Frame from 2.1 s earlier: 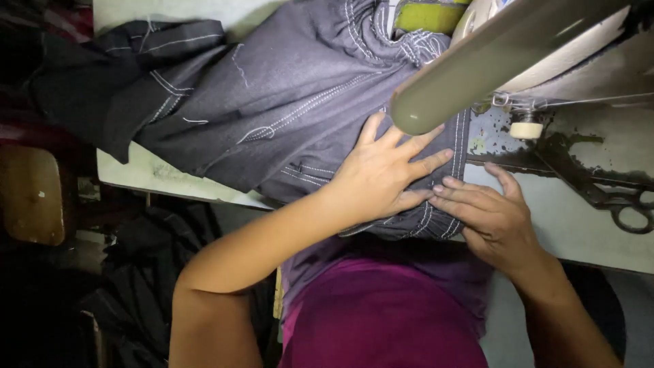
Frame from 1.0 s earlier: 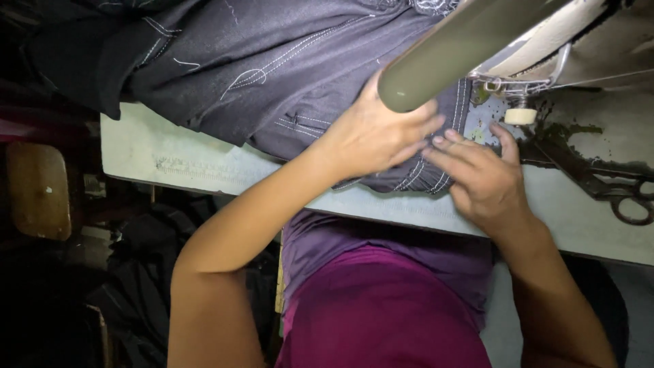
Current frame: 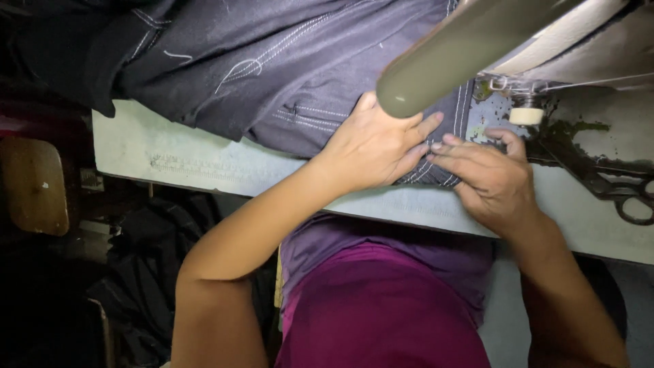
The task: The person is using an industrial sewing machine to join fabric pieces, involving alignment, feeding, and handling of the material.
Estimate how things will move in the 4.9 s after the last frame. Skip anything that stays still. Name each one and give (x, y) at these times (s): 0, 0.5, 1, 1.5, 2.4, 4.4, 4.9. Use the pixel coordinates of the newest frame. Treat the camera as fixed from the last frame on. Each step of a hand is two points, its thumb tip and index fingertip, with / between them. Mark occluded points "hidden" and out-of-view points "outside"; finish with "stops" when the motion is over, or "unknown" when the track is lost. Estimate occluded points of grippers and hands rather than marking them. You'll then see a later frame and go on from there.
dark gray pants with white stitching: (286, 61) (281, 42) (271, 24) (291, 93) (280, 76) (276, 50) (264, 63)
left hand: (428, 147)/(439, 113) (407, 145)/(421, 128) (411, 93)/(427, 66) (407, 241)/(401, 215) (421, 119)/(432, 87) (421, 86)/(402, 88) (398, 98)/(393, 96)
right hand: (450, 165)/(431, 162) (457, 140)/(436, 126) (459, 104)/(457, 87) (429, 176)/(413, 169) (463, 163)/(433, 157) unknown

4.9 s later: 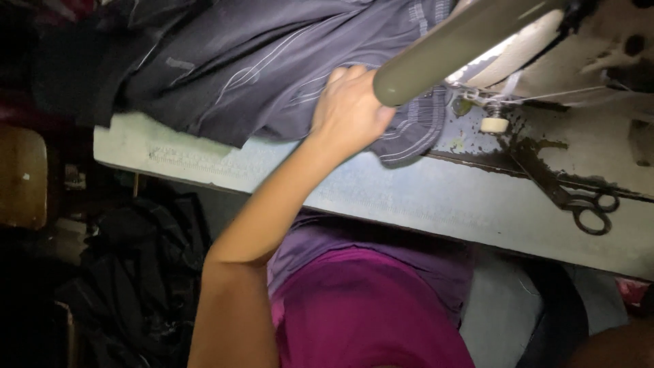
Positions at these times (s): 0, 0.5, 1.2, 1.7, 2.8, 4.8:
dark gray pants with white stitching: (271, 61) (239, 106) (236, 105) (235, 106) (224, 119) (284, 83)
large dark metal scissors: (560, 192) (560, 192) (482, 173) (467, 163) (539, 179) (539, 179)
left hand: (388, 101)/(384, 100) (359, 157)/(344, 154) (408, 72)/(406, 118) (404, 76)/(406, 118) (352, 100)/(364, 64) (418, 40)/(404, 41)

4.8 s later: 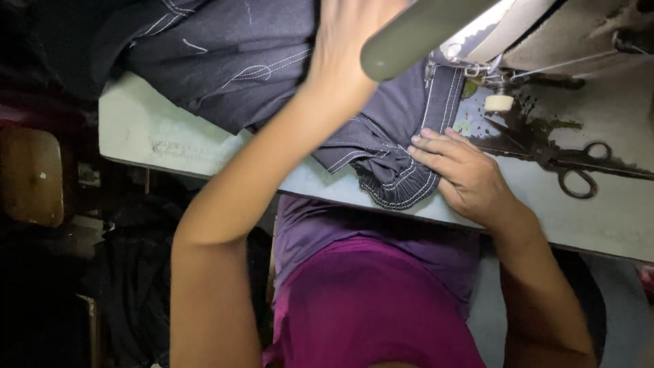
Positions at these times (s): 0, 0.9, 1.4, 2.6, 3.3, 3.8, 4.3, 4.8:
dark gray pants with white stitching: (281, 72) (281, 70) (285, 74) (284, 76) (284, 70) (282, 68) (287, 87) (287, 88)
left hand: (417, 19)/(403, 21) (406, 120)/(416, 115) (443, 110)/(460, 74) (399, 125)/(405, 128) (418, 168)/(420, 120) (385, 205)/(400, 161) (411, 154)/(422, 125) (400, 156)/(420, 134)
right hand: (448, 170)/(412, 151) (433, 72)/(474, 63) (445, 69)/(457, 72) (504, 93)/(547, 46) unknown

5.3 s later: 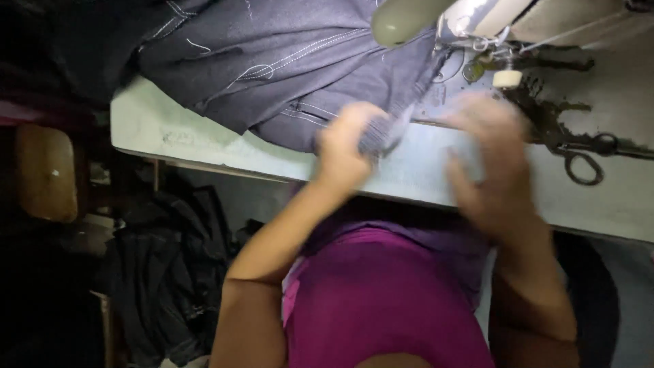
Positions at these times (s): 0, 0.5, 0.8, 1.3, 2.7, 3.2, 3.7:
dark gray pants with white stitching: (286, 63) (283, 66) (290, 63) (288, 80) (295, 42) (289, 37) (297, 44)
left hand: (375, 133)/(379, 105) (367, 97)/(366, 123) (386, 106)/(373, 96) (418, 160)/(402, 142) (411, 101)/(428, 88) (406, 94)/(418, 87) (401, 163)/(405, 145)
right hand: (461, 149)/(450, 118) (409, 142)/(382, 116) (425, 155)/(403, 137) (442, 165)/(419, 157) (466, 152)/(429, 131) (463, 137)/(428, 116) (437, 158)/(420, 149)

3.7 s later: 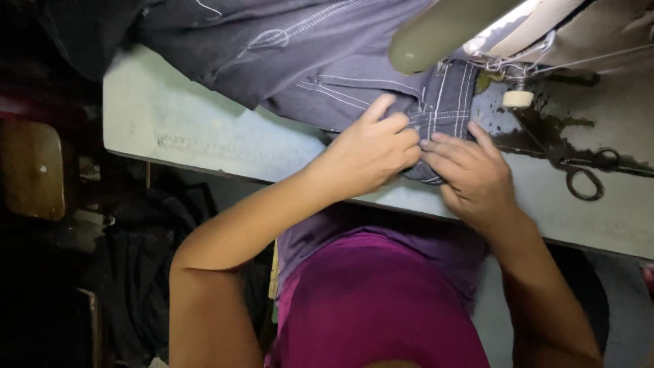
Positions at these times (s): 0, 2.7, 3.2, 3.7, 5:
dark gray pants with white stitching: (301, 46) (302, 22) (281, 27) (245, 100) (260, 92)
large dark metal scissors: (559, 156) (559, 156) (559, 156) (559, 156) (493, 140)
left hand: (405, 173)/(410, 155) (400, 62)/(397, 62) (370, 78)/(373, 73) (368, 141)/(357, 137) (382, 136)/(379, 135)

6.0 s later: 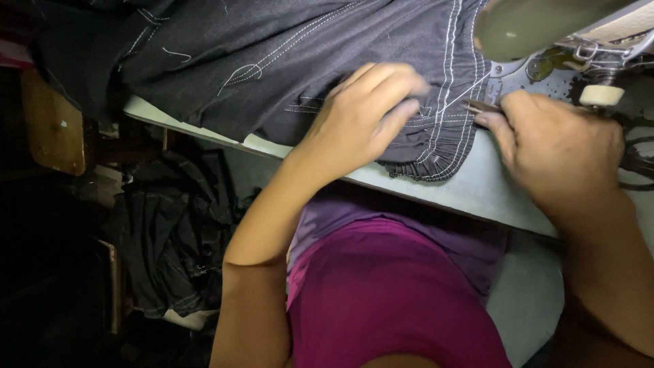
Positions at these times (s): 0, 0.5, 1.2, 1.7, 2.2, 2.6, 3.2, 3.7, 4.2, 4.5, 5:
dark gray pants with white stitching: (281, 63) (283, 62) (282, 62) (286, 61) (284, 59) (285, 61) (278, 81) (283, 82) (276, 89) (276, 100) (277, 105)
large dark metal scissors: (572, 141) (557, 156) (543, 161) (560, 152) (553, 145) (539, 148) (539, 176) (537, 178) (546, 155) (555, 166) (546, 152)
left hand: (414, 105)/(417, 100) (487, 43)/(478, 96) (506, 68)/(460, 123) (448, 41)/(450, 46) (428, 49)/(452, 44) (423, 47)/(448, 37) (433, 85)/(440, 87) (434, 57)/(445, 56) (427, 99)/(420, 101) (434, 116)/(433, 121) (429, 145)/(424, 144)
right hand: (480, 115)/(519, 129) (467, 142)/(516, 148) (453, 150)/(494, 158) (479, 129)/(509, 139) (468, 110)/(497, 131) (455, 119)/(479, 144) (453, 154)/(444, 129) (451, 162)/(444, 133) (475, 124)/(465, 102) (471, 134)/(457, 115) (452, 122)/(485, 127)

